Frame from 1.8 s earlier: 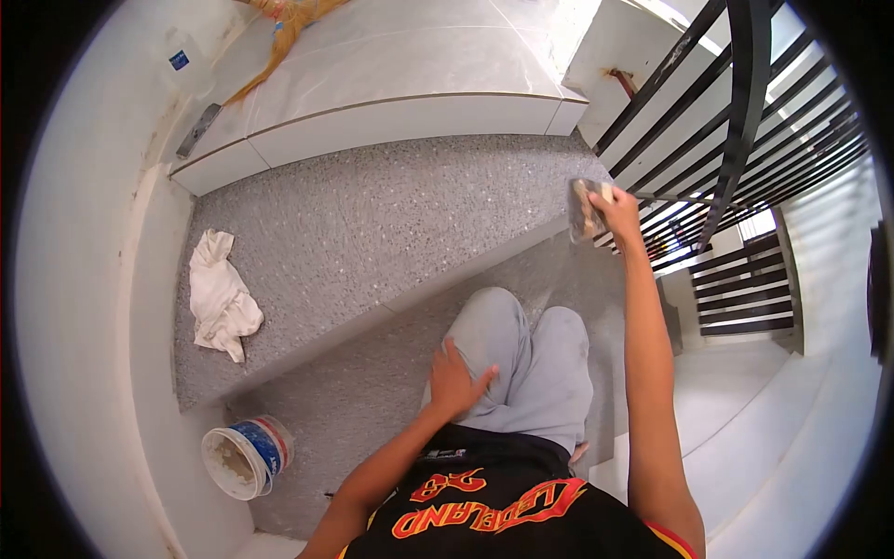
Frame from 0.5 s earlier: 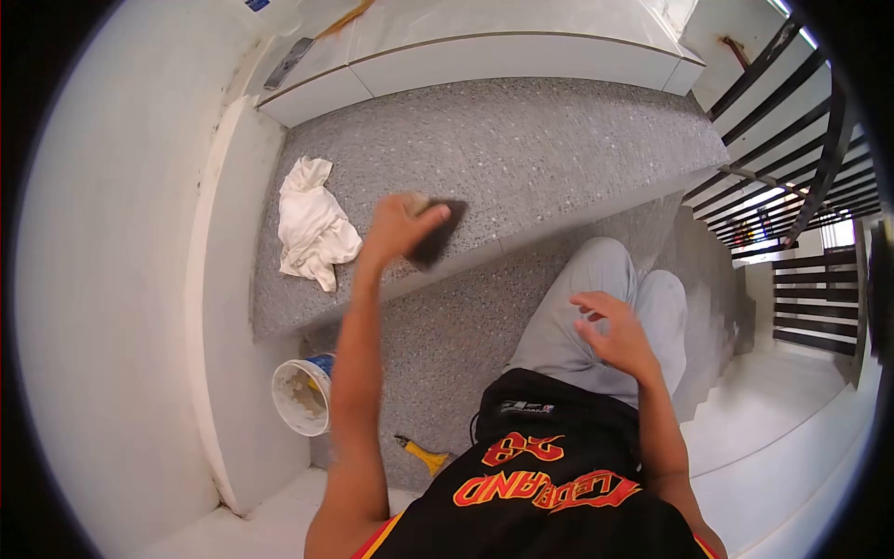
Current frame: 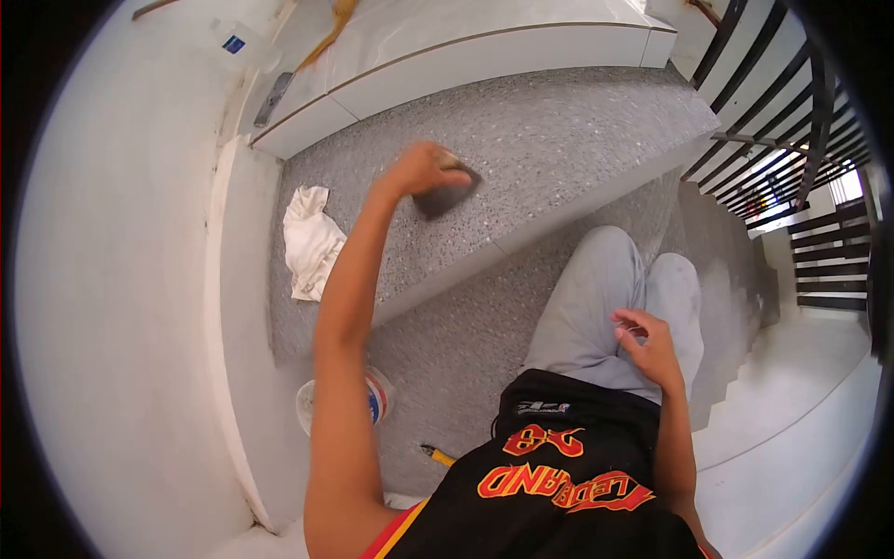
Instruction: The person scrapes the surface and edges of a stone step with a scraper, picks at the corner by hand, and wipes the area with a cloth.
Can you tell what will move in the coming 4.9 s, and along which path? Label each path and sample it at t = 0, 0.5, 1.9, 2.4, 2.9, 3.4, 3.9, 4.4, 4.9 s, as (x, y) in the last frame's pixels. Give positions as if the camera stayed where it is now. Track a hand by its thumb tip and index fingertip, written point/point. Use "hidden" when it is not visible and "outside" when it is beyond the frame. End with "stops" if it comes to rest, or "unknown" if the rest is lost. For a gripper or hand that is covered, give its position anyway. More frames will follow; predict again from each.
dark scraper block with wooden handle: (446, 189) (456, 199) (471, 198) (484, 153) (576, 290) (508, 293) (498, 228) (551, 208) (635, 234)
left hand: (470, 178)/(446, 163) (489, 197)/(455, 183) (507, 184)/(477, 175) (544, 157)/(513, 150) (613, 295)/(613, 270) (551, 220)/(593, 149) (676, 103)/(672, 105) (521, 203)/(536, 144) (670, 152)/(703, 121)
right hand: (620, 331)/(618, 313) (622, 322)/(619, 305) (623, 307)/(618, 304) (624, 306)/(619, 306) (618, 305)/(610, 279) (566, 293)/(557, 295) (557, 242)/(547, 243) (621, 222)/(616, 224) (681, 245)/(681, 238)

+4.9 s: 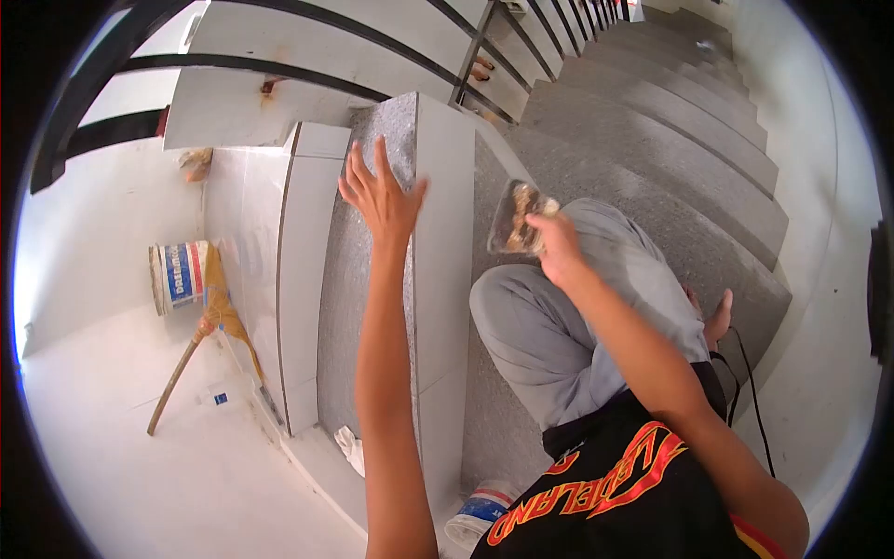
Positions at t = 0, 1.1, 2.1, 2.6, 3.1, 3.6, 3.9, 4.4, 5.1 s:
dark scraper block with wooden handle: (521, 219) (521, 153) (540, 151) (488, 314) (425, 432) (388, 494) stops
white cloth: (351, 449) (351, 449) (351, 449) (351, 449) (351, 449) (365, 380) (340, 384) (474, 32) (426, 200)
left hand: (418, 179)/(382, 134) (426, 110)/(388, 66) (513, 381)/(502, 361) (449, 463)/(412, 443) (374, 487)/(358, 503) (338, 382)/(332, 374) (325, 438)/(323, 408) (380, 461)/(367, 466) (389, 452)/(370, 455)
right hand: (528, 212)/(526, 201) (519, 126)/(520, 127) (504, 166)/(507, 167) (447, 419)/(429, 414) (471, 444)/(456, 427) (384, 417)/(337, 361) (341, 418)/(306, 390) (435, 46)/(431, 21) (429, 237)/(404, 201)

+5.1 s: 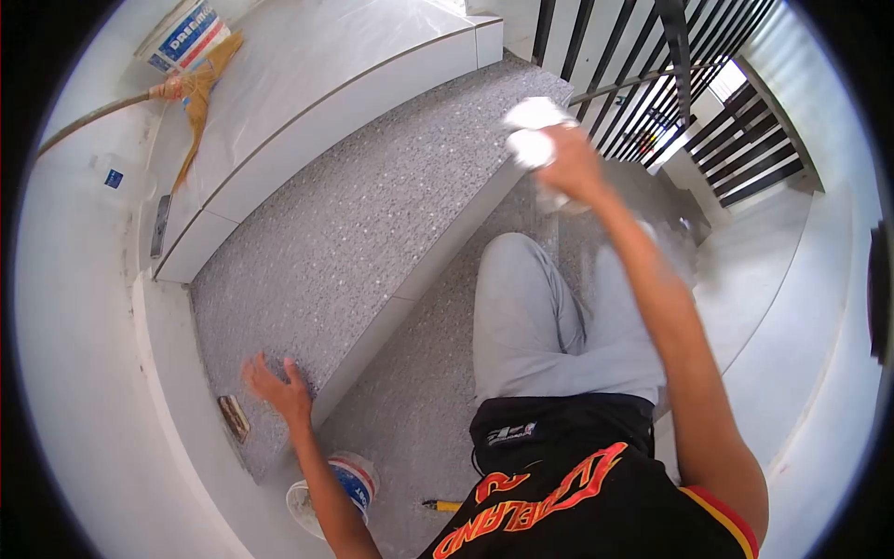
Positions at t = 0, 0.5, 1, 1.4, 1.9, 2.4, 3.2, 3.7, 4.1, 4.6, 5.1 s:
dark scraper block with wooden handle: (233, 416) (233, 416) (233, 416) (233, 416) (233, 416) (233, 416) (233, 416) (233, 416) (233, 413) (336, 401) (498, 255)
white cloth: (541, 147) (502, 279) (637, 145) (438, 336) (632, 153) (455, 346) (408, 382) (230, 338) (237, 327) stops
left hand: (285, 355)/(255, 349) (311, 335)/(282, 320) (301, 330)/(279, 319) (302, 333)/(282, 320) (300, 334)/(278, 323) (299, 336)/(275, 323) (420, 422)/(369, 381) (198, 388)/(179, 379) (251, 405)/(221, 415) (323, 406)/(329, 405) (356, 256)/(318, 240)
right hand: (538, 167)/(539, 133) (511, 288)/(480, 271) (614, 156)/(596, 136) (436, 364)/(408, 339) (609, 153)/(604, 123) (475, 362)/(442, 348) (439, 413)/(398, 364) (466, 366)/(454, 340) (481, 352)/(470, 329) (420, 391)/(405, 370) (504, 262)/(505, 250)

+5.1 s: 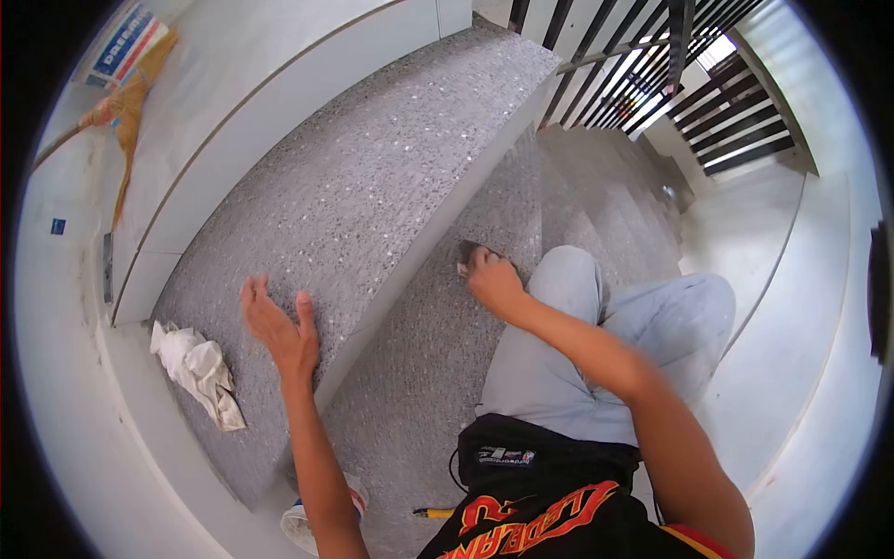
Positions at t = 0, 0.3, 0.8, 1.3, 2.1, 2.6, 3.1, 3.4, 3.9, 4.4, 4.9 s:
dark scraper block with wooden handle: (475, 259) (482, 230) (577, 142) (363, 332) (221, 425) (230, 432) (232, 418) (231, 417) (230, 423) (435, 505) (449, 498)
white cloth: (197, 372) (197, 372) (197, 372) (197, 372) (198, 366) (531, 75) (597, 135) (491, 291) (413, 382) stops
left hand: (303, 291)/(259, 274) (304, 289)/(259, 270) (308, 289)/(260, 270) (403, 350)/(359, 290) (231, 418)/(202, 419) (236, 423)/(206, 424) (237, 410)/(209, 411) (239, 411)/(209, 413) (244, 420)/(214, 426) (427, 507)/(435, 505) (446, 499)/(448, 500)
right hand: (482, 266)/(483, 252) (479, 253)/(484, 234) (583, 146)/(586, 147) (399, 368)/(380, 326) (198, 389)/(180, 343) (545, 82)/(545, 49) (618, 135)/(589, 73) (450, 340)/(393, 287) (431, 413)/(393, 390) (452, 429)/(439, 418) (503, 453)/(487, 441)

